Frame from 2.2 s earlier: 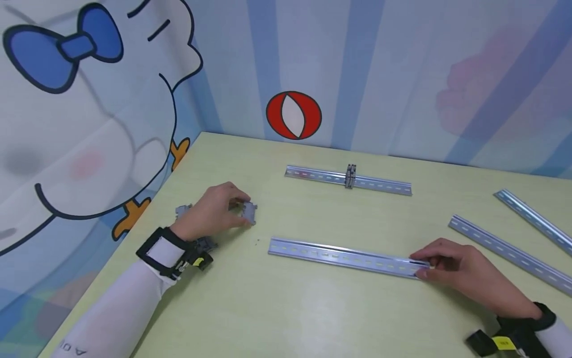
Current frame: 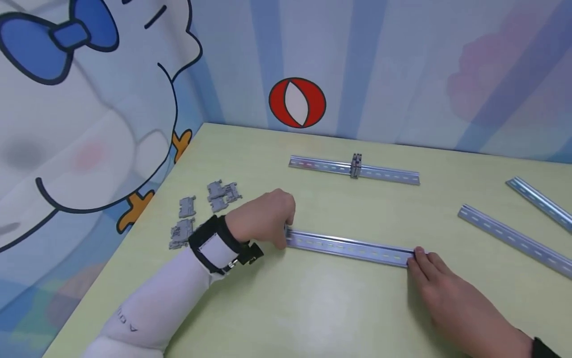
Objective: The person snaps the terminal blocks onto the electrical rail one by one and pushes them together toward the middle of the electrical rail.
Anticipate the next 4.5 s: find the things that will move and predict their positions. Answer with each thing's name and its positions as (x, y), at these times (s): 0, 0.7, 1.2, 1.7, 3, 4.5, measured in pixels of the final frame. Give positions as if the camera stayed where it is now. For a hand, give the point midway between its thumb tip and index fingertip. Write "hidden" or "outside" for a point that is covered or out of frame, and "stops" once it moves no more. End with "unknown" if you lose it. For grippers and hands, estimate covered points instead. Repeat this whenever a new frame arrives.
gray terminal block: (287, 234) (283, 234) (285, 235) (298, 237) (371, 247) (370, 251)
left hand: (281, 233) (289, 234) (288, 233) (300, 235) (365, 246) (361, 251)
right hand: (410, 272) (409, 269) (405, 272) (405, 271) (394, 275) (392, 276)

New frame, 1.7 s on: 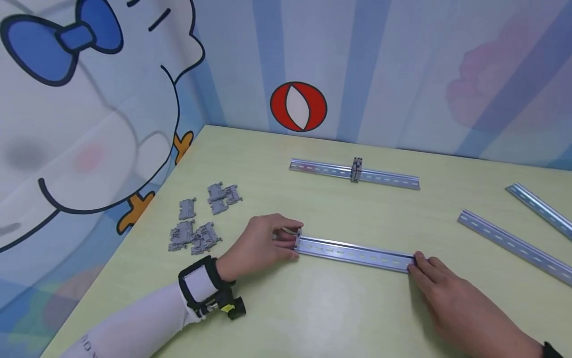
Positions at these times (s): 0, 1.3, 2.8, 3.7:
gray terminal block: (298, 240) (371, 251) stops
left hand: (300, 238) (365, 249) (361, 255) (319, 195)
right hand: (404, 276) (394, 279) stops

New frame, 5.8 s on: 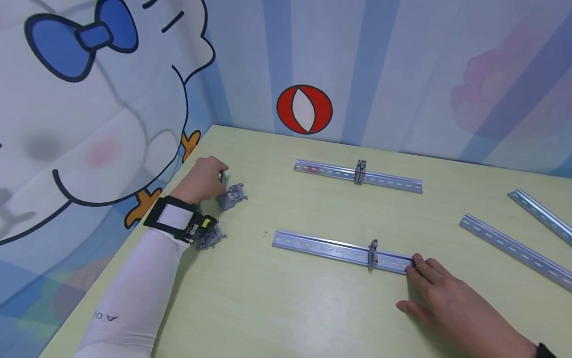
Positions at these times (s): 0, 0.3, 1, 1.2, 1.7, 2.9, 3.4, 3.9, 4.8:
gray terminal block: (223, 178) (227, 180) (242, 187) (260, 198) (275, 229) (278, 233) (277, 233) (282, 234) (330, 242)
left hand: (230, 178) (234, 182) (250, 192) (264, 203) (277, 231) (280, 236) (280, 233) (285, 234) (327, 242)

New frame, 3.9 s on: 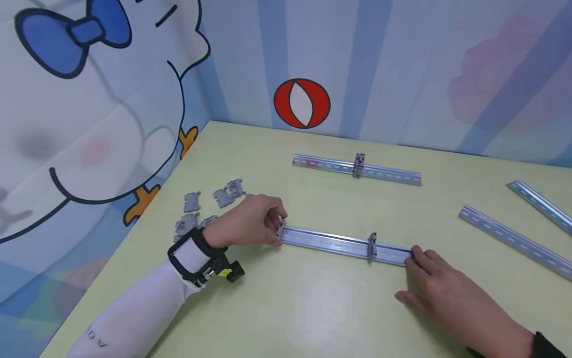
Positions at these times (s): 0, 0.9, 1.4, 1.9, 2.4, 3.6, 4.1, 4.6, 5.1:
gray terminal block: (282, 229) (329, 237) (351, 240) (366, 244) stops
left hand: (284, 229) (326, 236) (346, 241) (360, 244) (365, 245) (345, 213) (263, 180) (241, 194) (245, 181)

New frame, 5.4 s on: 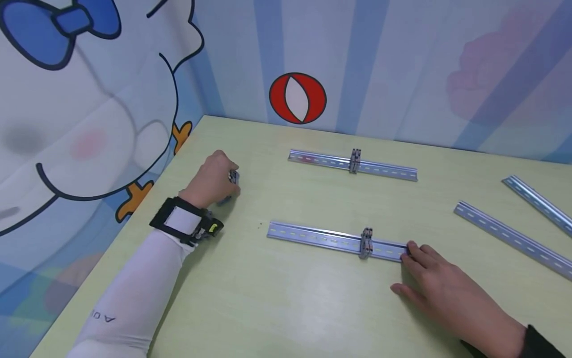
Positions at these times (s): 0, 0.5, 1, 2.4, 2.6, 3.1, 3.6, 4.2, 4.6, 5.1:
gray terminal block: (233, 177) (235, 178) (240, 183) (277, 225) (276, 225) (276, 224) (286, 226) (324, 233) (350, 237) (359, 241)
left hand: (241, 179) (245, 180) (248, 184) (278, 227) (279, 227) (279, 226) (290, 229) (325, 234) (345, 238) (358, 235)

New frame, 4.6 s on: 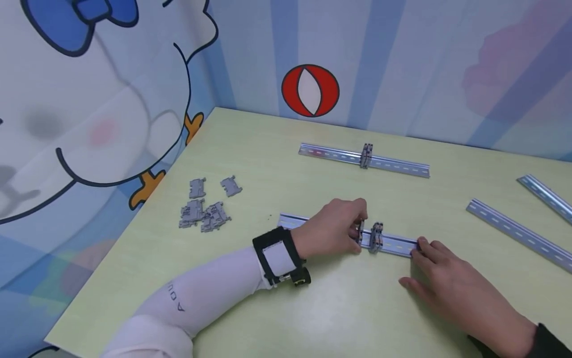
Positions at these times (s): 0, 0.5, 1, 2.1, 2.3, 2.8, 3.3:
slotted metal DIN rail: (357, 237) (356, 238) (357, 238) (360, 234) (364, 224) (368, 194) (368, 178)
gray terminal block: (379, 237) (379, 237) (379, 237) (380, 234) (383, 223) (386, 193) (385, 177)
gray terminal block: (374, 237) (374, 237) (374, 237) (375, 233) (379, 222) (382, 192) (381, 176)
gray terminal block: (361, 232) (370, 236) (370, 237) (371, 233) (376, 222) (379, 192) (378, 176)
left hand: (355, 232) (369, 230) (369, 230) (292, 216) (298, 207) (306, 181) (308, 167)
right hand: (397, 262) (397, 263) (397, 262) (422, 244) (424, 235) (426, 206) (424, 193)

